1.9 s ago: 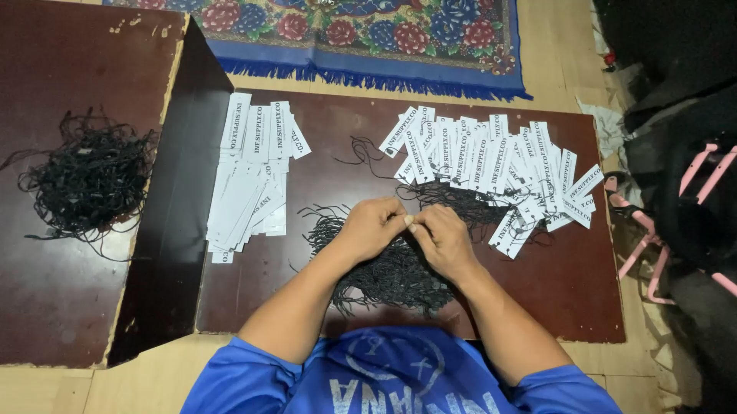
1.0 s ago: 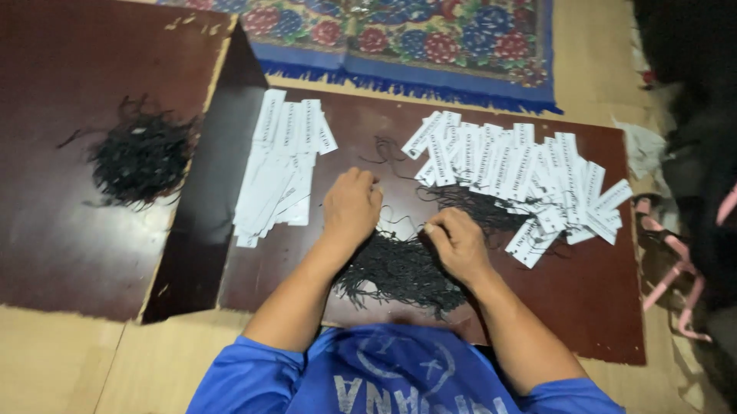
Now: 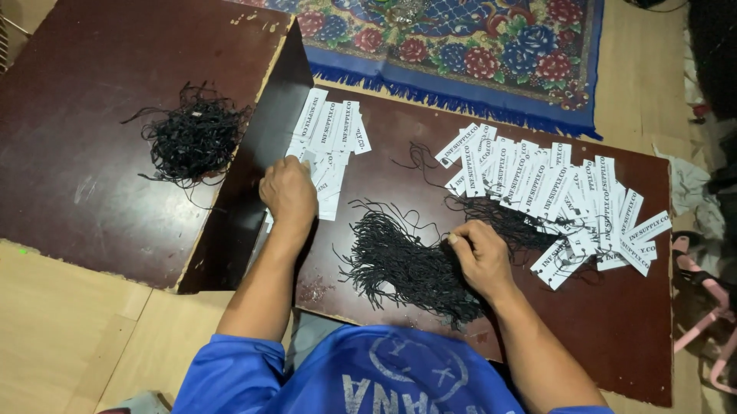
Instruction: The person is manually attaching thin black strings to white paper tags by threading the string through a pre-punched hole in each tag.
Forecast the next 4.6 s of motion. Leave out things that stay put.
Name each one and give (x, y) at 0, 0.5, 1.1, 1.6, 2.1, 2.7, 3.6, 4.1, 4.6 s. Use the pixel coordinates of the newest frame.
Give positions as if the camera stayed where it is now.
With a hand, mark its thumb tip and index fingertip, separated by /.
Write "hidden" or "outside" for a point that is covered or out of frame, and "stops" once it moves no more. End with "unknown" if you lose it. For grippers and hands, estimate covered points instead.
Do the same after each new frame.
white paper tag: (306, 168) (339, 148) (445, 203) (457, 218) (448, 232) (455, 224) (444, 237) stops
thin black string: (446, 237) (446, 238) (475, 225) (472, 225) (468, 223) (463, 224) (461, 228) (463, 225) (468, 224)
left hand: (302, 166)/(298, 174) (338, 157)/(334, 142) (429, 196)/(425, 174) (454, 233)/(470, 209) (458, 222)/(469, 212) (456, 223)/(466, 213) (454, 220)/(465, 213) (456, 224)/(467, 215) (456, 226)/(466, 217)
right hand: (452, 234)/(452, 242) (452, 234)/(452, 242) (481, 219)/(477, 220) (478, 219)/(478, 220) (473, 222)/(472, 225) (466, 226)/(463, 230) (461, 226)/(459, 230) (467, 223)/(465, 227) (476, 223)/(473, 227)

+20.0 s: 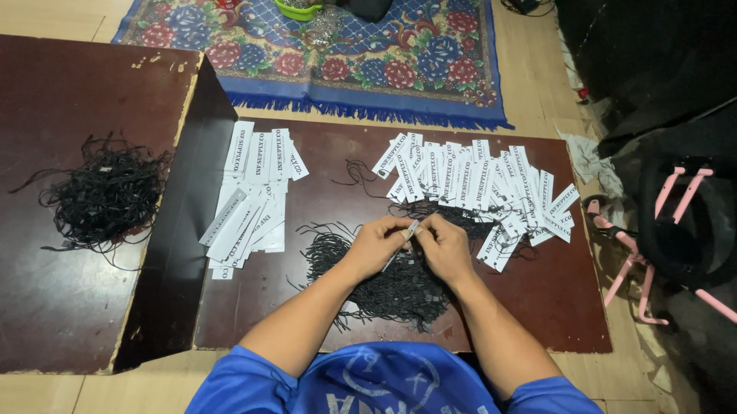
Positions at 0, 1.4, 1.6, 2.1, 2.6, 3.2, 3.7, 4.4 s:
white paper tag: (400, 247) (394, 256) (393, 257) (398, 262) (406, 234) (459, 183) (474, 178) (478, 182)
thin black string: (416, 231) (411, 235) (410, 235) (407, 237) (405, 231) (404, 204) (411, 201) (421, 205)
left hand: (405, 234)/(413, 222) (404, 230)/(407, 231) (406, 229)/(408, 230) (402, 231)/(401, 237) (391, 221)/(395, 225) (350, 194)/(355, 195) (346, 191)/(350, 193) (349, 188)/(352, 193)
right hand: (420, 229)/(421, 235) (409, 233)/(409, 237) (410, 235)/(412, 235) (407, 242)/(408, 232) (421, 232)/(424, 233) (458, 207)/(460, 212) (471, 203)/(474, 206) (484, 201)/(491, 190)

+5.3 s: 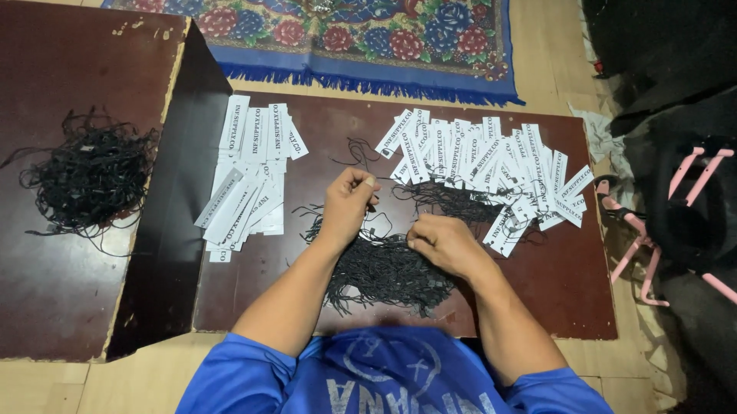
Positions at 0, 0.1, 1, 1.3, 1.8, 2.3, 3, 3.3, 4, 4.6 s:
thin black string: hidden hidden hidden hidden (381, 233) (387, 232) (389, 228) (391, 225) (383, 231) (406, 222)
left hand: (370, 181)/(374, 183) (375, 185)/(378, 186) (374, 184)/(379, 183) (375, 185)/(379, 184) (375, 186)/(380, 185) (378, 188)/(383, 188) (389, 199)/(392, 198) (393, 203)/(396, 201) (392, 200)/(394, 199) (404, 216)/(404, 216)
right hand: (410, 243)/(413, 242) (410, 235)/(411, 233) (386, 236)/(391, 240) (385, 235)/(394, 242) (387, 239)/(392, 239) (390, 234)/(393, 234) (399, 228)/(393, 227) (404, 227)/(395, 227) (390, 235)/(385, 236) (411, 220)/(408, 213)

